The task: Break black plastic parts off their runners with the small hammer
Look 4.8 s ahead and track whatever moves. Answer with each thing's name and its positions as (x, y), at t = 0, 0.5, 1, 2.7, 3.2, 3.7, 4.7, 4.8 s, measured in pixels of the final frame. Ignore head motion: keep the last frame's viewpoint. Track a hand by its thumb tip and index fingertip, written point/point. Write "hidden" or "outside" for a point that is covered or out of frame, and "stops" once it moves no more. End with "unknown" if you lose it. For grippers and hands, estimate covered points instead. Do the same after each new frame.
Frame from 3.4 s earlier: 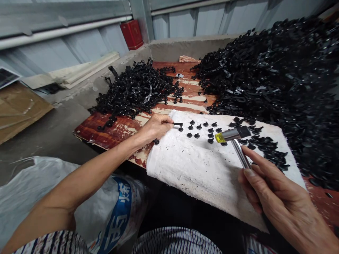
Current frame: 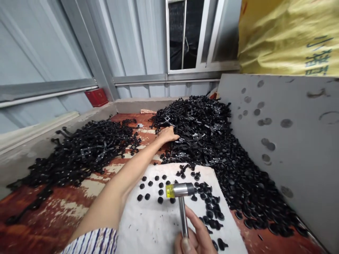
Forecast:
small hammer with yellow tip: hidden hidden (188, 225) hidden hidden (209, 227) (209, 246) (206, 253)
bunch of black branched plastic parts: hidden hidden hidden hidden hidden (183, 244) outside outside
left hand: (178, 137)/(173, 132) (170, 144)/(170, 143) (164, 147)/(164, 143) (153, 154)/(159, 144) (167, 139)/(171, 136) (191, 145)/(191, 138) outside/(177, 235) outside/(176, 235)

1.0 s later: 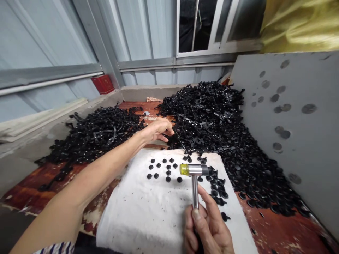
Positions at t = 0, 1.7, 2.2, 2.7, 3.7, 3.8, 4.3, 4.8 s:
small hammer with yellow tip: (195, 198) hidden hidden (215, 200) (215, 214) (212, 219) (214, 222) (218, 220)
bunch of black branched plastic parts: hidden hidden hidden (190, 212) (186, 222) (187, 220) (183, 220) (187, 224)
left hand: (172, 132)/(172, 128) (160, 139)/(166, 130) (175, 125)/(178, 122) (199, 130)/(200, 123) (183, 219)/(185, 205) (180, 219)/(184, 205) (167, 240)/(183, 213) (181, 243)/(191, 213)

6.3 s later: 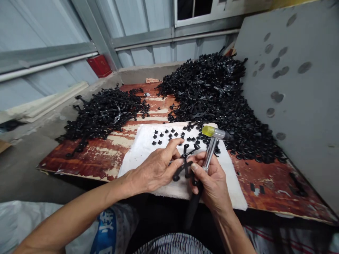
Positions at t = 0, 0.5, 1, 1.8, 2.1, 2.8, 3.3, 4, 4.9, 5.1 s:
small hammer with yellow tip: (207, 162) (202, 163) (205, 163) (210, 167) (215, 169) (200, 163) (205, 163) (197, 152) (165, 167) (172, 163)
bunch of black branched plastic parts: (185, 163) (181, 170) (184, 173) (198, 172) (189, 143) (201, 155) (203, 158) (189, 154) stops
black branched plastic part: hidden hidden (179, 154) (176, 156) (172, 165) (177, 174) (166, 170) (150, 163) (144, 179) (140, 163)
left hand: (182, 159)/(186, 143) (181, 169)/(189, 154) (172, 158)/(176, 157) (169, 159)/(174, 161) (175, 159)/(177, 159) (180, 180)/(178, 174) (170, 174)/(169, 170) (151, 162)/(151, 166) (158, 169)/(155, 174) (151, 156)/(146, 157)
right hand: (191, 161)/(196, 158) (188, 164)/(193, 159) (194, 164)/(197, 158) (214, 163)/(203, 157) (206, 172)/(204, 157) (183, 158)/(191, 158) (184, 163)/(192, 164) (191, 159)/(190, 155) (151, 174)/(158, 171) (160, 169)/(165, 165)

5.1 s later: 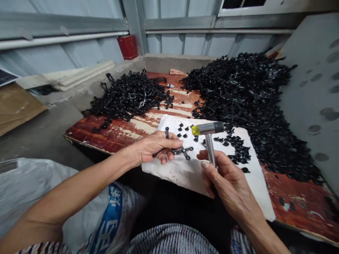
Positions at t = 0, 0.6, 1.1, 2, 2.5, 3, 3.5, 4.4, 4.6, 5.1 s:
small hammer with yellow tip: (211, 157) (218, 157) (218, 158) (215, 158) (204, 136) (194, 134) (195, 134) (197, 133) (210, 140) (218, 152)
black branched plastic part: (174, 150) (170, 132) (170, 132) (171, 133) (170, 135) (170, 136) (170, 136) (175, 146) (175, 142) (178, 140)
left hand: (188, 145)/(179, 145) (175, 130)/(172, 132) (175, 130)/(171, 131) (175, 131)/(171, 132) (175, 133)/(169, 133) (175, 133)/(170, 133) (175, 132)/(172, 133) (182, 138)/(176, 145) (179, 133)/(177, 141) (182, 132)/(181, 139)
right hand: (201, 160)/(198, 158) (208, 157)/(206, 155) (208, 160)/(206, 156) (208, 160)/(203, 156) (203, 146)/(195, 124) (199, 143)/(189, 126) unknown

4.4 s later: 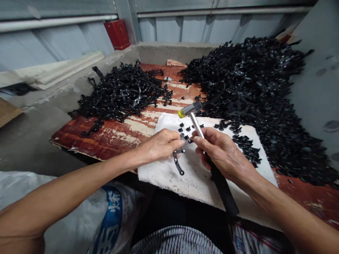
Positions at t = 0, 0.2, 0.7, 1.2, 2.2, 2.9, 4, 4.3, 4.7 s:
small hammer with yellow tip: (202, 138) (219, 148) (230, 162) (231, 164) (208, 144) (208, 141) (200, 139) (203, 138) (216, 156)
black branched plastic part: (176, 153) (176, 147) (179, 144) (179, 145) (178, 144) (178, 144) (183, 144) (183, 153) (172, 134)
left hand: (184, 143)/(178, 152) (180, 136)/(178, 146) (184, 134)/(183, 143) (185, 134)/(183, 142) (183, 136)/(181, 142) (183, 136)/(179, 143) (177, 136)/(178, 129) (187, 144)/(186, 146) (175, 127)/(171, 134)
right hand: (190, 139)/(193, 140) (208, 148)/(208, 149) (222, 164)/(218, 164) (223, 165)/(219, 166) (216, 153)/(200, 130) (216, 150)/(200, 128) (191, 138)/(195, 139) (192, 137)/(196, 137) (208, 156)/(207, 159)

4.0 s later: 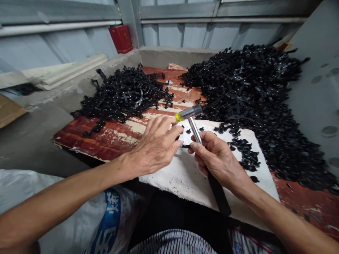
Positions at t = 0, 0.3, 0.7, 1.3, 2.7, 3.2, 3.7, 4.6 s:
small hammer with yellow tip: (199, 141) (202, 141) (215, 158) (215, 170) (215, 162) (201, 138) (200, 138) (198, 135)
black branched plastic part: (183, 146) (182, 155) (173, 137) (175, 136) (177, 138) (178, 139) (174, 138) (175, 137)
left hand: (177, 138)/(178, 132) (187, 146)/(185, 148) (176, 129)/(171, 136) (179, 129)/(175, 135) (181, 131)/(174, 137) (180, 131)/(178, 137) (178, 134)/(173, 142) (177, 134)/(172, 141)
right hand: (191, 141)/(194, 141) (191, 139)/(196, 140) (207, 158)/(206, 162) (206, 169)/(205, 171) (211, 164)/(207, 155) (206, 145)/(191, 126) (203, 145)/(189, 127) (205, 140)/(190, 123)

